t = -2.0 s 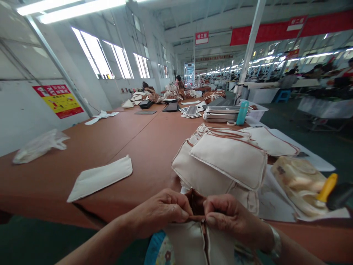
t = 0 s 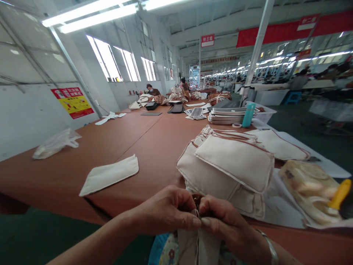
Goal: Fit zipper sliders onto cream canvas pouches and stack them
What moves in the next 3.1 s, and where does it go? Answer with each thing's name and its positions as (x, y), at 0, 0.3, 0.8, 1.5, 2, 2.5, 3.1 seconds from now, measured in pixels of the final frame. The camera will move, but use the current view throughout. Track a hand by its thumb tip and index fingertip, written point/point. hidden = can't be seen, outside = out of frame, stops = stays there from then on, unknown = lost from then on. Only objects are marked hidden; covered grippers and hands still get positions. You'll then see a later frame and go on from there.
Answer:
cream canvas pouch with brown zipper: (199, 241) (203, 237) (200, 238) (199, 234) (202, 235) (204, 239) (198, 246)
left hand: (202, 228)/(194, 222) (198, 220)/(200, 223) (199, 219)/(200, 224) (196, 217)/(198, 221) (199, 219)/(200, 223) (193, 218)/(197, 224) (216, 221)/(205, 239)
right hand: (203, 222)/(207, 225) (208, 216)/(210, 224) (209, 218)/(207, 223) (209, 200)/(211, 212) (207, 207)/(213, 215) (204, 214)/(207, 217) (215, 231)/(212, 229)

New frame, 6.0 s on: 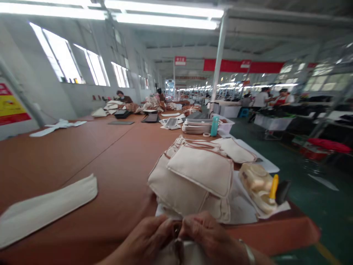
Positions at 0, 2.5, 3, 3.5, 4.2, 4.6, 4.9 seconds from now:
cream canvas pouch with brown zipper: (179, 252) (233, 153) stops
cream canvas pouch with brown zipper: (201, 169) (195, 168) (181, 233) (155, 248) (157, 260) (165, 261) (168, 259)
right hand: (183, 226)/(183, 249) (216, 163)/(216, 163) (195, 244)/(167, 231) (160, 248)/(164, 243) (160, 233)/(163, 249) (166, 230)/(174, 249) (169, 226)/(176, 243)

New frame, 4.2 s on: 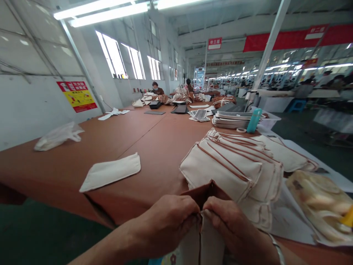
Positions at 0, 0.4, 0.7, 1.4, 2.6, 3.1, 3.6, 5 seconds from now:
cream canvas pouch with brown zipper: (203, 232) (210, 234) (213, 233) (212, 237) (221, 247) (219, 244) (211, 241) (207, 247)
left hand: (197, 218)/(193, 228) (208, 224)/(203, 228) (211, 223)/(207, 227) (213, 220)/(212, 229) (222, 230)/(211, 242) (217, 231)/(204, 238) (181, 227)/(165, 231) (219, 236)/(208, 231)
right hand: (207, 211)/(209, 225) (212, 210)/(219, 229) (217, 208)/(220, 225) (216, 224)/(216, 229) (231, 218)/(229, 241) (224, 231)/(229, 244) (229, 208)/(230, 214) (216, 232)/(217, 234)

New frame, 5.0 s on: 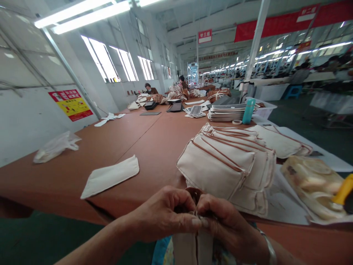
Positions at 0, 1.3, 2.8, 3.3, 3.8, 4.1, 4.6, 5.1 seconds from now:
cream canvas pouch with brown zipper: (193, 239) (193, 236) (205, 243) (190, 194) (262, 119) (265, 131) stops
cream canvas pouch with brown zipper: (210, 169) (210, 169) (210, 169) (210, 169) (210, 169) (209, 169) (199, 178) (178, 213)
left hand: (202, 228)/(195, 224) (196, 196)/(199, 221) (207, 225)/(198, 234) unknown
right hand: (202, 225)/(204, 226) (208, 214)/(207, 218) (217, 224)/(220, 233) (209, 181)/(202, 180) (271, 128)/(269, 125) (222, 145)/(218, 145) (216, 153)/(214, 150) (202, 205)/(183, 185)

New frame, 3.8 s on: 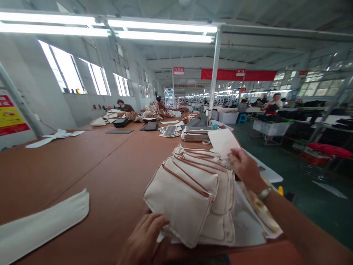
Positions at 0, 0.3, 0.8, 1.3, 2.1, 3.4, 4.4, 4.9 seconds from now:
cream canvas pouch with brown zipper: (224, 143) (228, 153) stops
cream canvas pouch with brown zipper: (178, 204) (180, 201) (166, 218) outside outside outside outside outside
left hand: (171, 226)/(176, 215) (197, 192)/(202, 187) (155, 213)/(155, 214) outside outside outside outside outside
right hand: (227, 155)/(226, 151) (191, 173)/(187, 172) (187, 181)/(186, 177) outside/(138, 241) (168, 263)/outside outside outside outside

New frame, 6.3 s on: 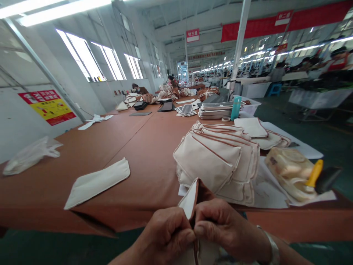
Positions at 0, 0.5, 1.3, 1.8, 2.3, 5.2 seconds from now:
cream canvas pouch with brown zipper: (197, 234) (197, 240) (204, 241) (204, 243) (201, 241) hidden
left hand: (196, 233)/(183, 244) (199, 231)/(193, 226) (202, 247)/(198, 255) (198, 263)/outside outside unknown
right hand: (196, 229)/(205, 239) (190, 228)/(204, 236) (206, 208)/(202, 209) (209, 240)/(200, 240) (207, 248)/(204, 252) unknown

